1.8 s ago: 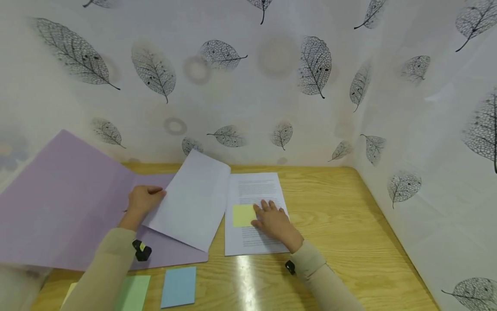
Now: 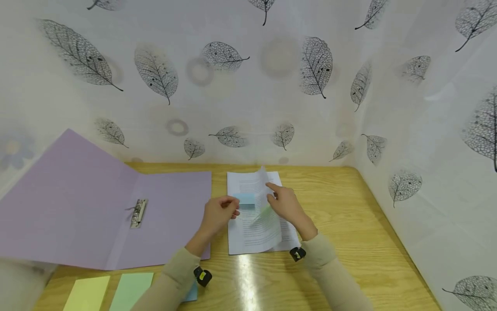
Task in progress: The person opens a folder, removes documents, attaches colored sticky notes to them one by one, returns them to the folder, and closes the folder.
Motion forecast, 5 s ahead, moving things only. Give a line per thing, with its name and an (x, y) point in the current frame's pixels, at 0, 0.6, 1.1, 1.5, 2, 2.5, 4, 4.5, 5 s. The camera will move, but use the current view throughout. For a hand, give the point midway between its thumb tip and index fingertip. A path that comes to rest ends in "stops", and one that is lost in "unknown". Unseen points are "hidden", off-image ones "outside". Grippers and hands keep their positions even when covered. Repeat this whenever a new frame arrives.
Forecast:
left hand: (240, 203) (242, 213) (241, 223) unknown
right hand: (266, 190) (276, 208) (279, 208) (281, 216) (282, 218) (282, 213) stops

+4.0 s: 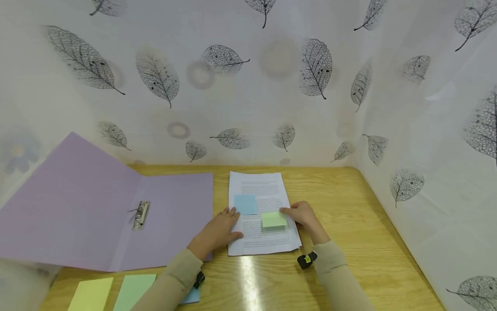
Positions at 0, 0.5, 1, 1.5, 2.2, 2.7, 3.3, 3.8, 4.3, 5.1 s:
purple folder: (126, 218) (126, 218) (126, 218) (126, 218) (126, 218) (125, 217) (126, 217) (144, 214) (178, 209) (190, 208)
stack of printed documents with sticky notes: (262, 212) (262, 213) (262, 212) (262, 212) (261, 212) (260, 212) (261, 212) (266, 200) (253, 204) (247, 211)
right hand: (284, 212) (287, 216) (285, 213) (284, 211) (282, 213) (281, 214) (282, 213) (287, 203) (276, 205) (269, 210)

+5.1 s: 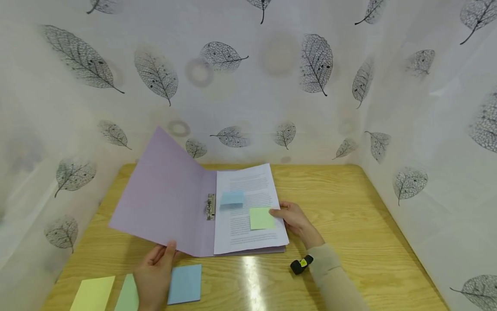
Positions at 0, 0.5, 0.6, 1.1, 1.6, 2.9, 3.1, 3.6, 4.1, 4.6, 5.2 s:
purple folder: (189, 207) (187, 208) (187, 208) (188, 199) (188, 199) (176, 199) stops
left hand: (171, 241) (136, 233) (118, 229) (171, 209) (205, 201) (207, 183) stops

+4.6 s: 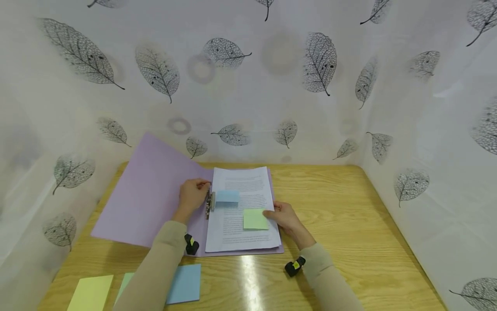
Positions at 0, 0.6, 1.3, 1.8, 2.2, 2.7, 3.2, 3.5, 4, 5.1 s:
purple folder: (173, 200) (174, 198) (173, 201) (173, 200) (177, 203) (178, 205) (179, 205) (181, 198) (183, 207) (207, 205)
left hand: (208, 183) (208, 183) (210, 185) (208, 195) (207, 206) (207, 218) (208, 219) (193, 216) (101, 203) (200, 198)
right hand: (263, 210) (266, 209) (270, 208) (269, 213) (269, 216) (268, 216) (269, 216) (269, 216) (269, 216) (270, 189)

